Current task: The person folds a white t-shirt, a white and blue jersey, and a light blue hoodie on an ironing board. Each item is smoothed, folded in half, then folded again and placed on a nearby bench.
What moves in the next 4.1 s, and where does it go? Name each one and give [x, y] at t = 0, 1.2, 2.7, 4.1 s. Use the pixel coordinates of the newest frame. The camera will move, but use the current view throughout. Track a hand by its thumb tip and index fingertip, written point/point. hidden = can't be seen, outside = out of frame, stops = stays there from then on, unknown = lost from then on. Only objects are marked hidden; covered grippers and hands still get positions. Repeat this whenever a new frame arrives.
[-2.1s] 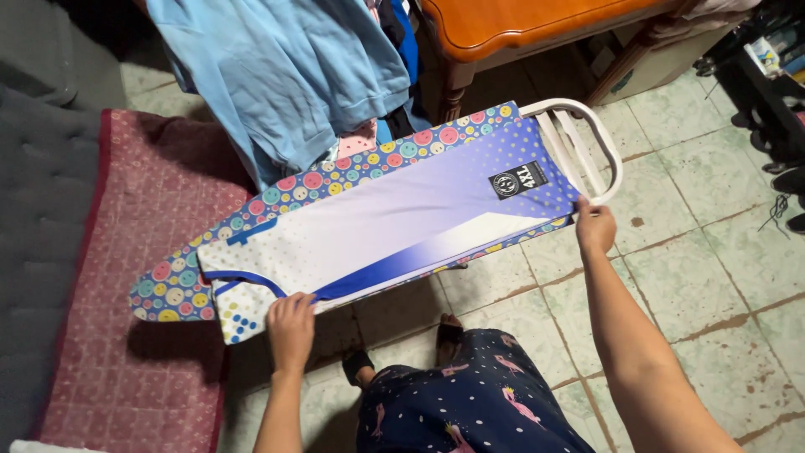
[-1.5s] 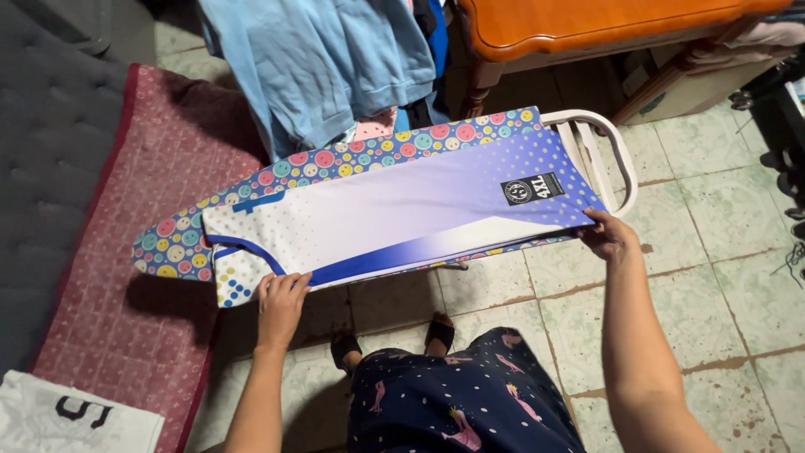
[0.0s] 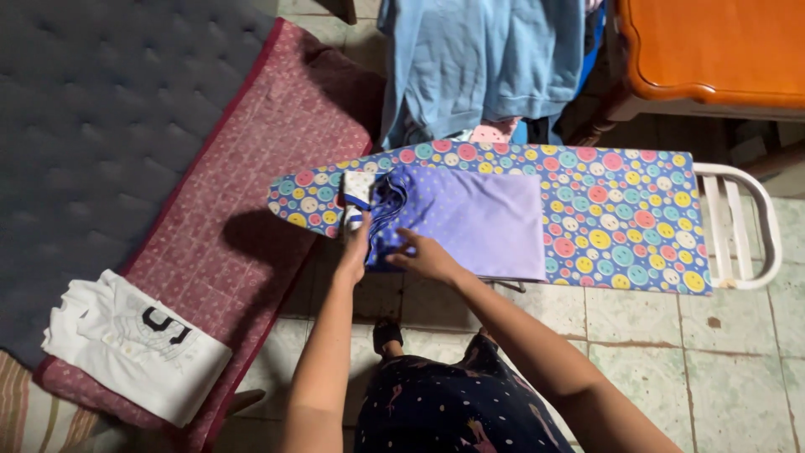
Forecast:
white and blue jersey: [453, 224] [433, 222] [399, 227] [202, 389]
left hand: [370, 217]/[374, 219] [355, 254]/[331, 226] [329, 229]/[332, 213] outside
right hand: [393, 257]/[399, 226] [480, 241]/[494, 216] [391, 233]/[386, 220] [204, 350]/[197, 347]

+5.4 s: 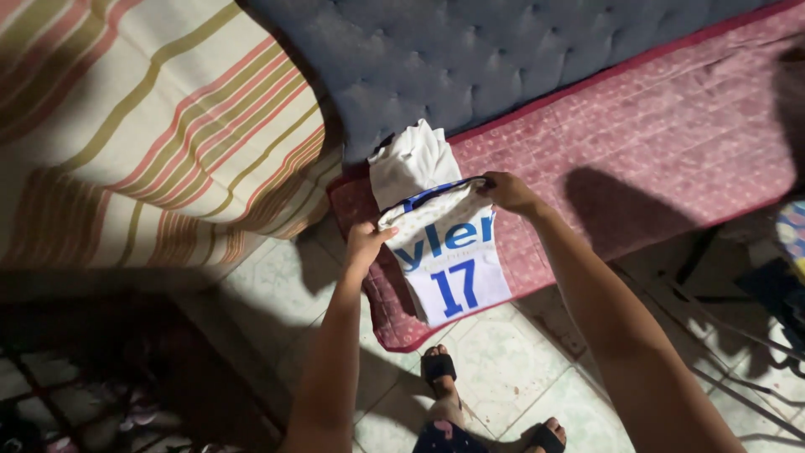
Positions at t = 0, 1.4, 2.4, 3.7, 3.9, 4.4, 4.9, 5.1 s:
white and blue jersey: [447, 254] [422, 242] [456, 220] stops
left hand: [395, 230]/[391, 227] [418, 313]/[399, 311] [421, 319]/[404, 309] [648, 280]/[634, 257] [708, 286]/[693, 260] outside outside outside
right hand: [482, 189]/[480, 183] [497, 288]/[503, 282] [570, 300]/[569, 293] outside outside outside outside outside

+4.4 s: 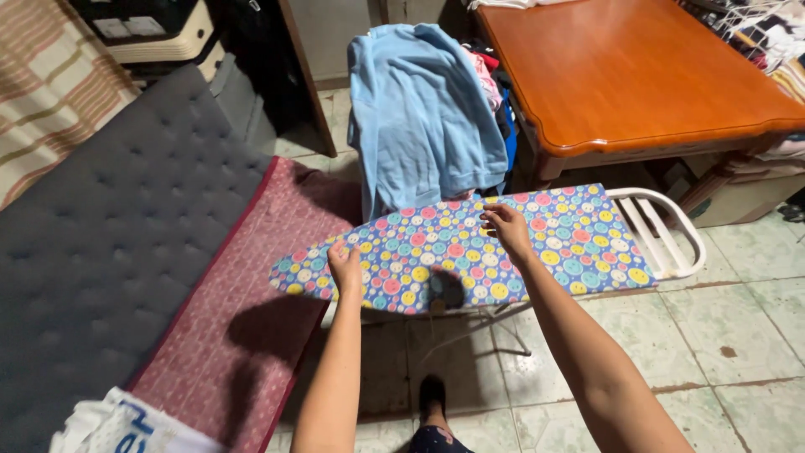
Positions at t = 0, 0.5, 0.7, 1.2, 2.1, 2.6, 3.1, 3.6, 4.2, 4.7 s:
light blue hoodie: [424, 120] [415, 108] [414, 105] [415, 105] [415, 101] [436, 62] [477, 71] [471, 237] [449, 252] [450, 259]
left hand: [356, 247]/[342, 241] [372, 168]/[361, 166] [371, 145]/[361, 144] [367, 125]/[346, 124] [315, 82]/[306, 82] [279, 23]/[254, 7] outside [363, 144]/[330, 113] [412, 287]/[393, 276] [375, 296]/[372, 293]
right hand: [489, 212]/[484, 208] [474, 130]/[472, 129] [461, 105]/[459, 104] [454, 70]/[464, 56] [500, 51]/[498, 46] outside unknown

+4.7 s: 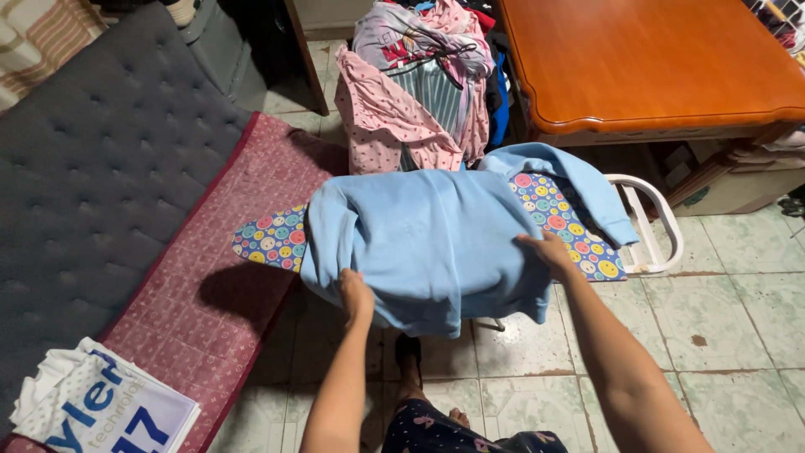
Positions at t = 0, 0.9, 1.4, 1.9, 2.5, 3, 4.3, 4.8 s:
light blue hoodie: [434, 245] [441, 237] [428, 219] [435, 242] [445, 244] [443, 248] [434, 247] [430, 154]
left hand: [355, 276]/[352, 273] [343, 226]/[350, 233] [291, 177]/[296, 177] [333, 207]/[332, 211] [347, 285]/[343, 289] [352, 324]/[348, 320] [298, 301]/[303, 276] [238, 126]/[205, 69]
right hand: [520, 237]/[529, 241] [527, 184]/[526, 200] [551, 134]/[551, 140] [544, 165]/[540, 175] [552, 250]/[552, 257] [544, 289]/[548, 289] [578, 299]/[571, 275] [675, 144]/[694, 84]

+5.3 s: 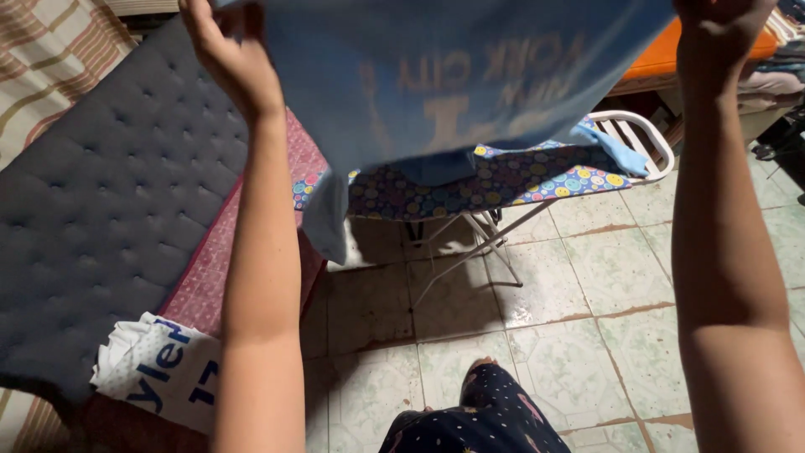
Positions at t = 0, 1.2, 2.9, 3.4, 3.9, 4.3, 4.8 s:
light blue hoodie: [453, 82] [440, 225] [596, 107] outside [522, 194] [519, 202] [522, 202]
left hand: [251, 6]/outside [380, 215]/[354, 188] unknown
right hand: outside [489, 191]/[498, 171] outside [744, 70]/[756, 41] [428, 274]/[427, 259] [456, 260]/[450, 258] [483, 221]/[486, 229]

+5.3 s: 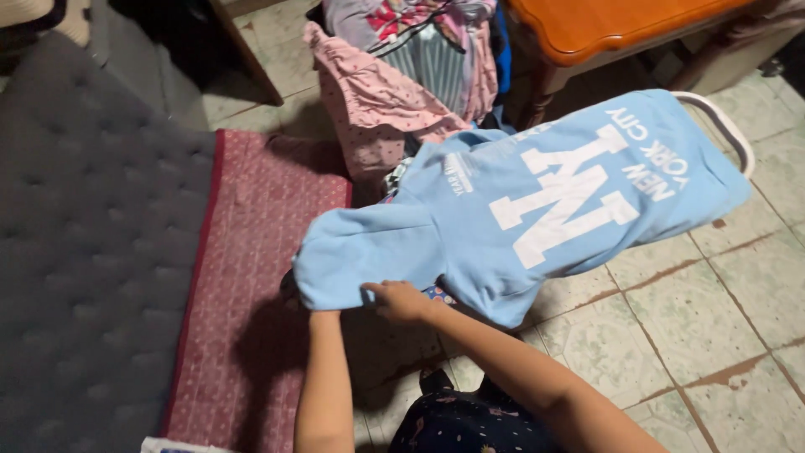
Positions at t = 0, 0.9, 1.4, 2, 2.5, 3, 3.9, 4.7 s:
light blue hoodie: [535, 201] [532, 205] [532, 214] [529, 213] [540, 211] [533, 219] [539, 218] [521, 208]
left hand: [317, 259]/[330, 248] [278, 278]/[271, 282] [287, 301]/[263, 319] [414, 295]/[402, 315] [434, 300]/[429, 307] [426, 321]/[422, 328] [417, 279]/[402, 270] [376, 197]/[369, 202]
right hand: [380, 306]/[363, 282] [553, 242]/[567, 224] [607, 232]/[621, 231] [687, 185]/[728, 176] [735, 175]/[731, 173] [721, 224]/[718, 212] [669, 182]/[675, 165] [613, 159]/[629, 136]

